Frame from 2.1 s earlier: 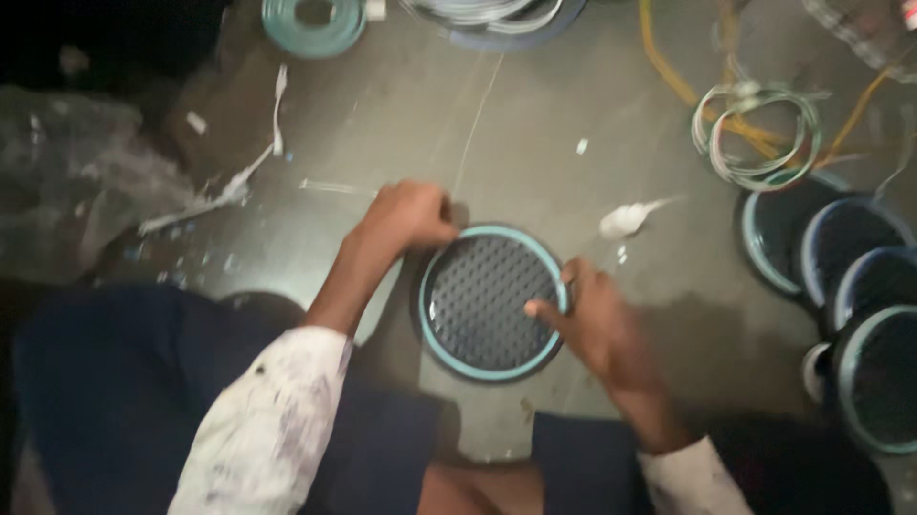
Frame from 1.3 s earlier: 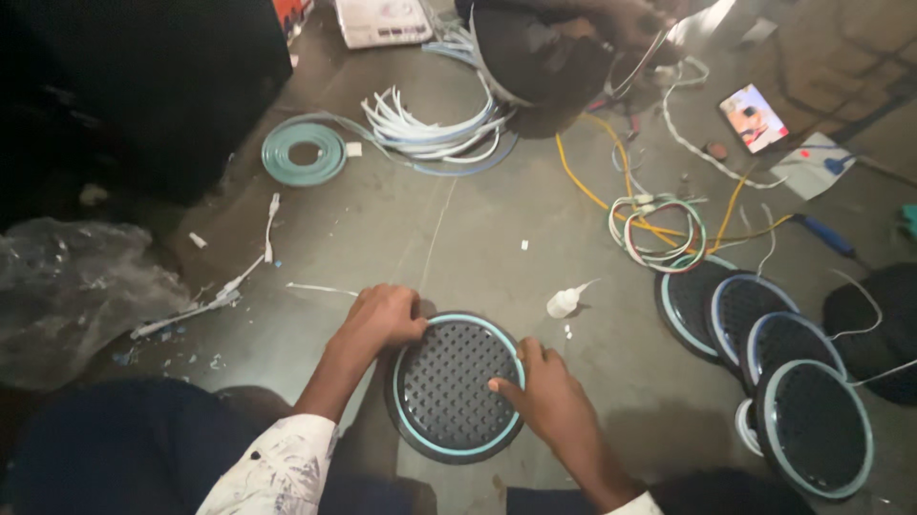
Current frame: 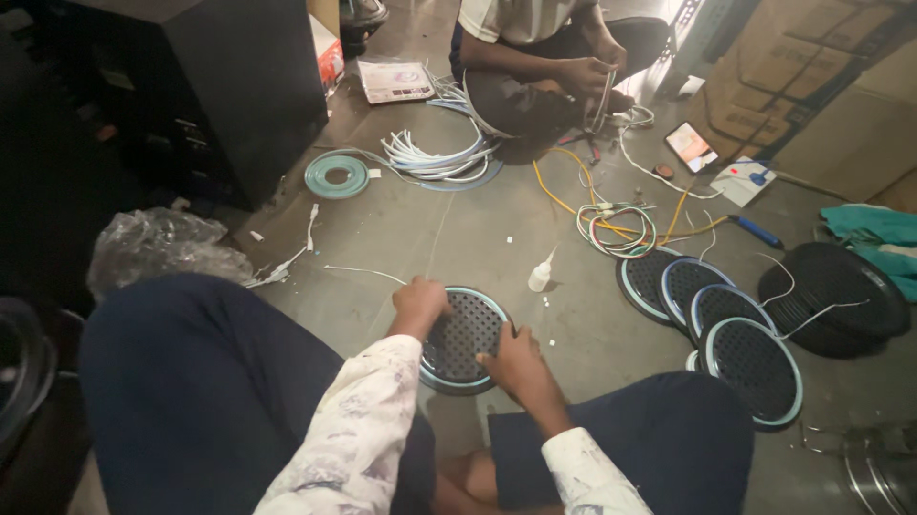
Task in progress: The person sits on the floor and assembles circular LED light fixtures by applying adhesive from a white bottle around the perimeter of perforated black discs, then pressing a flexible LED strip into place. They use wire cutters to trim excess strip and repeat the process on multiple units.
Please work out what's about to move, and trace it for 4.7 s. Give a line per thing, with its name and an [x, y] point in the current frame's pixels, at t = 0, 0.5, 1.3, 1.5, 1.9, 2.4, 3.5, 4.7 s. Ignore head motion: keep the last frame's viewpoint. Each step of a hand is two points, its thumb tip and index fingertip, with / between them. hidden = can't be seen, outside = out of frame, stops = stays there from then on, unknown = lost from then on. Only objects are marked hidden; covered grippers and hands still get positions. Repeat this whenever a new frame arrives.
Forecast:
perforated black disc with teal LED strip: [461, 339] [461, 336] [447, 340] [442, 353] [444, 365] [437, 331] [430, 336] [430, 325]
red and blue handled wire cutters: [585, 143] [585, 143] [585, 143] [585, 143] [598, 129] [612, 114] [458, 274] [478, 302]
left hand: [441, 302]/[437, 289] [443, 295]/[438, 289] [418, 327]/[421, 286] [405, 350]/[415, 310] [412, 370]/[414, 347] [407, 303]/[417, 290] [412, 295]/[420, 279] [458, 274]/[459, 272]
right hand: [480, 357]/[507, 329] [479, 347]/[507, 326] [594, 272]/[603, 284] [599, 192]/[603, 195] [587, 165]/[600, 167] [624, 145]/[634, 133] [460, 275]/[452, 267] [468, 304]/[473, 314]

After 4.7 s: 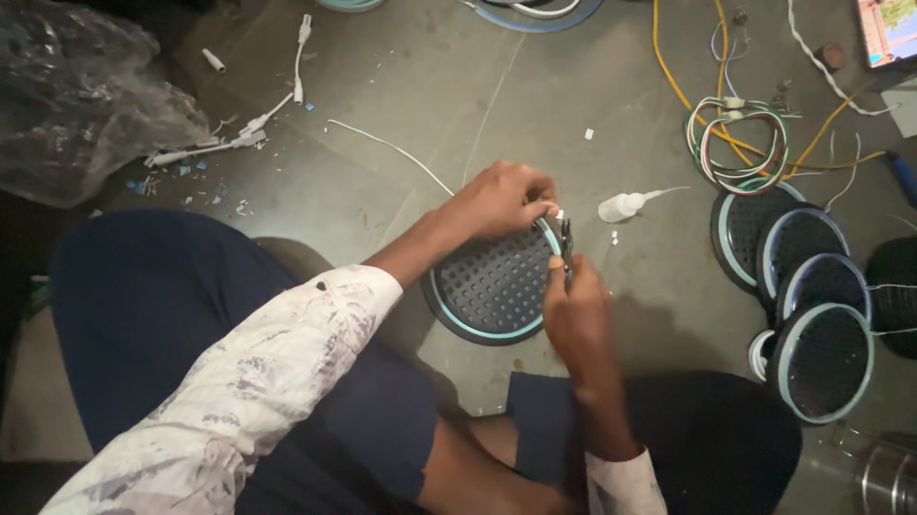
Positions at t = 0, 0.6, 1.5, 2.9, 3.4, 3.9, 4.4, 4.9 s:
red and blue handled wire cutters: [567, 250] [558, 238] [557, 233] [555, 242] [561, 236] [550, 240] [558, 145] [562, 120]
left hand: [552, 209]/[552, 202] [554, 206]/[553, 200] [549, 207]/[548, 212] [543, 224]/[539, 231] [545, 216]/[540, 226] [540, 217]/[535, 228] [493, 224]/[518, 220] [470, 207]/[471, 201]
right hand: [557, 261]/[558, 273] [554, 253]/[558, 258] [551, 239]/[562, 253] [549, 244]/[559, 244] [552, 235]/[563, 252] [540, 242]/[555, 235] [549, 151]/[556, 148] [530, 213]/[530, 192]

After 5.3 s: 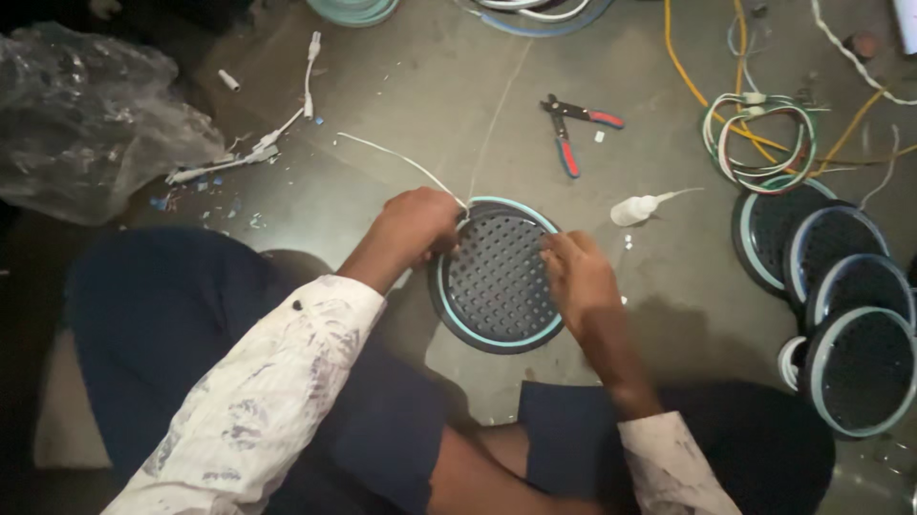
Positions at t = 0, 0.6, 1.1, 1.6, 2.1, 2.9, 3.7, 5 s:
perforated black disc with teal LED strip: [502, 275] [501, 279] [490, 287] stops
left hand: [449, 251]/[444, 248] [445, 234]/[439, 214] [465, 227]/[478, 198] [461, 219]/[473, 210] [474, 214]/[472, 203] [463, 221]/[468, 211] [471, 226]/[482, 203] [467, 214]/[487, 209]
right hand: [547, 253]/[543, 240] [565, 245]/[571, 246] [552, 253]/[547, 236] [552, 249]/[545, 227] [550, 249]/[540, 227] [548, 249]/[540, 228] [549, 255]/[533, 228] [546, 257]/[534, 232]

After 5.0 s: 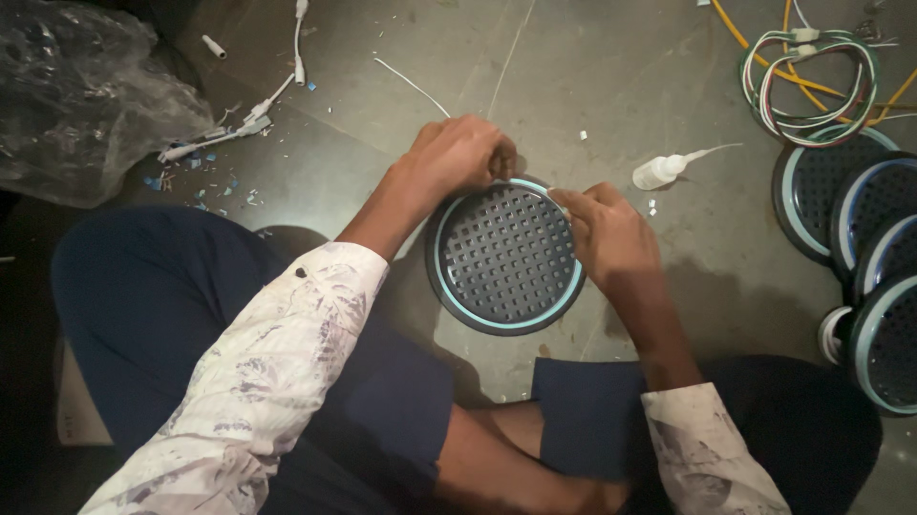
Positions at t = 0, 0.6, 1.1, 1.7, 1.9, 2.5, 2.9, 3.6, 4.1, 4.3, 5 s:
white glue bottle: [658, 172] [658, 172] [666, 166] [666, 160] [623, 204] [590, 201] [585, 199] [593, 205] [638, 211] [649, 219] [630, 230]
right hand: [569, 221]/[556, 194] [638, 214]/[651, 201] [655, 184]/[659, 176] [658, 182]/[660, 151] [623, 221]/[633, 189] [603, 219]/[603, 188] [603, 219]/[601, 189] [608, 224]/[610, 193] [641, 224]/[649, 194] [649, 229]/[661, 200] [632, 243]/[639, 214]

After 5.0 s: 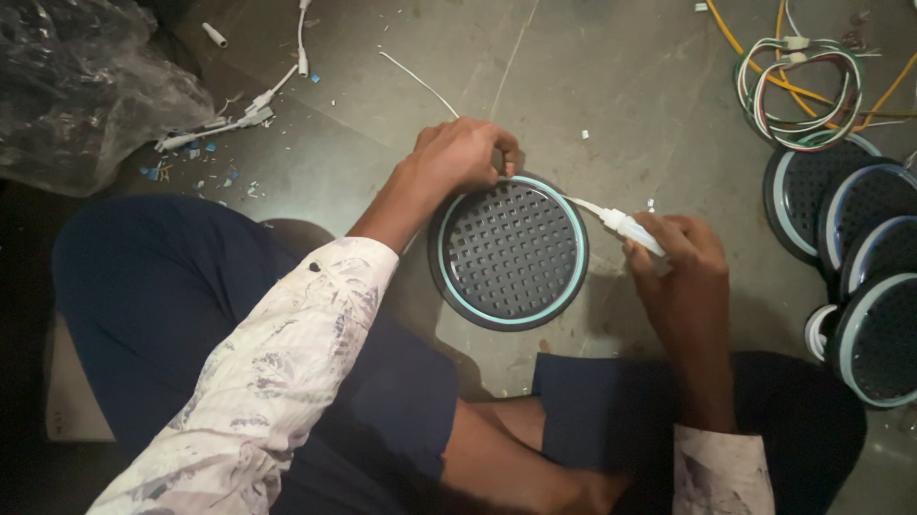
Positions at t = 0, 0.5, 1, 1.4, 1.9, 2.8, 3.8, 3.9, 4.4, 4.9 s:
perforated black disc with teal LED strip: [509, 250] [509, 250] [511, 252] [513, 254] [514, 255] [514, 257] [515, 240] [517, 240] [527, 228] [527, 231]
white glue bottle: [633, 232] [632, 230] [661, 229] [672, 208] [663, 200] [648, 205] [656, 199] stops
left hand: [489, 176]/[511, 166] [490, 180]/[507, 168] [493, 178]/[511, 169] [494, 177]/[514, 169] [496, 179]/[514, 170] [486, 168]/[494, 155] [489, 193]/[450, 190] [489, 197]/[447, 181] [463, 160]/[453, 161] [494, 200]/[451, 196]
right hand: [635, 245]/[642, 217] [635, 244]/[638, 215] [653, 238]/[666, 211] [664, 222]/[677, 202] [650, 213]/[678, 186] [637, 214]/[657, 195] [549, 267]/[595, 250] [550, 265]/[589, 248] [571, 262]/[602, 225] [568, 262]/[598, 224]

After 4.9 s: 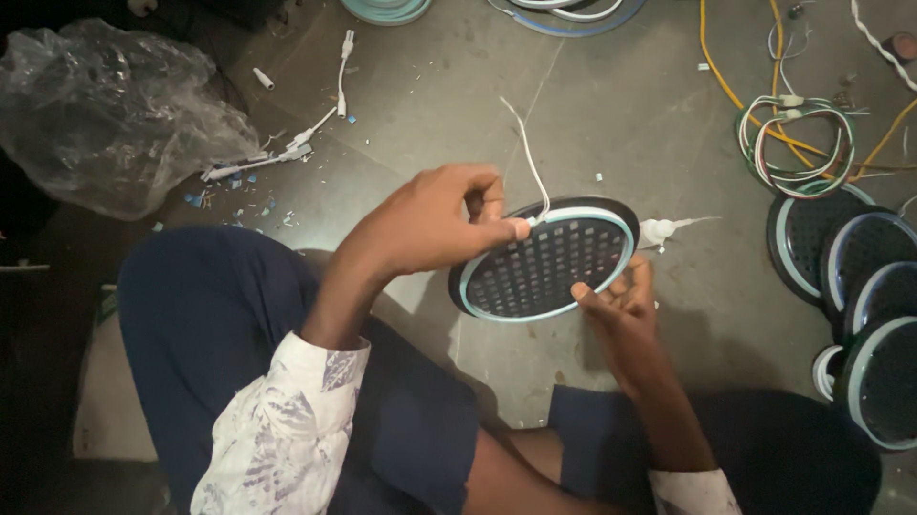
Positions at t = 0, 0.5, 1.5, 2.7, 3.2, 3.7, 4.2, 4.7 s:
perforated black disc with teal LED strip: [545, 260] [543, 261] outside outside stops
left hand: [520, 231]/[479, 226] [525, 239]/[480, 227] [427, 103]/[512, 149] [526, 211]/[509, 206] [512, 229]/[490, 227] [503, 233]/[483, 233] [485, 245]/[466, 239] [488, 242]/[469, 233]
right hand: [579, 291]/[604, 257] [573, 290]/[600, 253] outside [819, 321]/[850, 308] outside outside outside outside

